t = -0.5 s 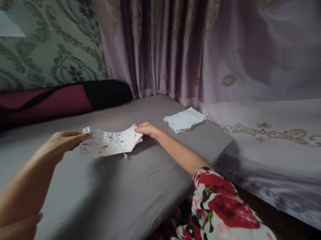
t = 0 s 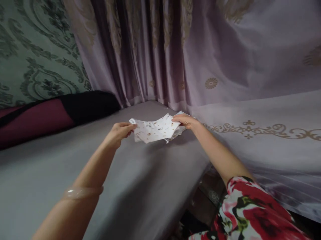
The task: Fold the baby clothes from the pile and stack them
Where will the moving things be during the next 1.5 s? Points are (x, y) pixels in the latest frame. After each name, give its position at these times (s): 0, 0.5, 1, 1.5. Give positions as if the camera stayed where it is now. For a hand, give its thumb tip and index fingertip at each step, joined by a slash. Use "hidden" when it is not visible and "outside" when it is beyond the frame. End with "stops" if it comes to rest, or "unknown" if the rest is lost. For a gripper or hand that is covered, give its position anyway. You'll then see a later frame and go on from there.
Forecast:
white patterned baby garment: (155, 129) (178, 120) (176, 122) (174, 123)
left hand: (140, 126)/(135, 129) (169, 119)/(166, 123) (167, 125)/(165, 128) (168, 126)/(167, 130)
right hand: (170, 123)/(170, 121) (189, 111)/(188, 111) (188, 110)/(186, 109) (187, 112)/(187, 112)

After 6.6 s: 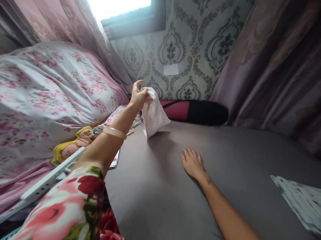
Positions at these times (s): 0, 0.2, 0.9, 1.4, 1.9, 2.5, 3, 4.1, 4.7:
white long-sleeved baby shirt: (154, 113) (166, 120) (188, 130) (196, 133) (182, 130) (188, 154) (190, 158) (189, 159) (184, 157)
left hand: (150, 87)/(145, 83) (164, 93)/(163, 87) (192, 122)/(200, 100) (192, 137)/(205, 110) (175, 124)/(184, 107) (175, 136)/(170, 139) (177, 137)/(176, 146) (179, 144)/(177, 142) (172, 139)/(170, 138)
right hand: (183, 156)/(184, 150) (185, 155)/(183, 148) (179, 151)/(178, 138) (178, 153)/(177, 141) (190, 144)/(186, 143) (223, 144)/(217, 140) (216, 148)/(214, 151) (213, 152)/(210, 149) (205, 149)/(203, 145)

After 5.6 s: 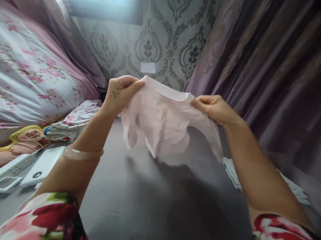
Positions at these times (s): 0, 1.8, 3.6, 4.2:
white long-sleeved baby shirt: (165, 123) (174, 136) (155, 190) (155, 176)
left hand: (147, 90)/(144, 94) (159, 102)/(155, 103) (145, 121)/(141, 123) (147, 135)/(146, 138)
right hand: (192, 104)/(191, 107) (199, 115)/(201, 119) (187, 134)/(186, 138) (172, 142)/(174, 144)

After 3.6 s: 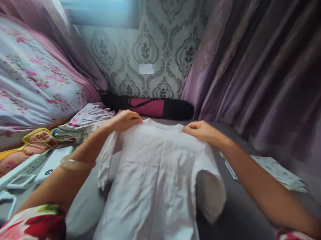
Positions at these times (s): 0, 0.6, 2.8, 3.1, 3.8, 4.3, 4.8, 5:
white long-sleeved baby shirt: (156, 180) (157, 172) (159, 150) stops
left hand: (145, 118)/(141, 121) (148, 133)/(147, 136) (176, 135)/(179, 135) (177, 135)/(179, 135) (181, 140)/(180, 134) (183, 141)/(181, 134) (184, 142)/(180, 133) (180, 142)/(179, 134)
right hand: (184, 129)/(184, 133) (172, 139)/(174, 141) unknown

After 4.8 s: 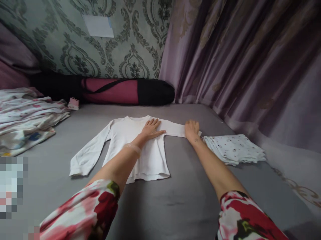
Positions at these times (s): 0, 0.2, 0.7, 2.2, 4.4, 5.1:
left hand: (165, 131)/(161, 121) (162, 132)/(160, 121) (164, 131)/(160, 121) (95, 169)/(91, 162) unknown

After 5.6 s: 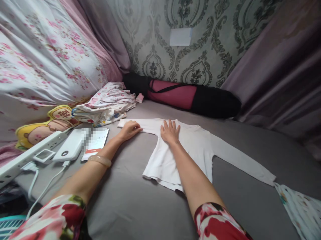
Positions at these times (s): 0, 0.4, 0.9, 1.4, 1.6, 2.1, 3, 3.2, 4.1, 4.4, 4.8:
left hand: (141, 128)/(138, 130) (144, 131)/(144, 133) (143, 130)/(143, 133) (142, 129)/(140, 125) (142, 128)/(140, 122) (140, 126)/(137, 121) (154, 165)/(147, 162) (156, 171)/(148, 165) (146, 167)/(145, 158) (147, 170)/(140, 170) (156, 141)/(151, 145)
right hand: (162, 126)/(165, 121) (155, 120)/(154, 118) (148, 117)/(148, 118) (149, 119)/(148, 116) (151, 124)/(155, 117) (163, 124)/(163, 120) (210, 206)/(212, 197) (212, 205)/(210, 194) (221, 208)/(207, 200) (220, 212)/(208, 201) (219, 161)/(217, 166)

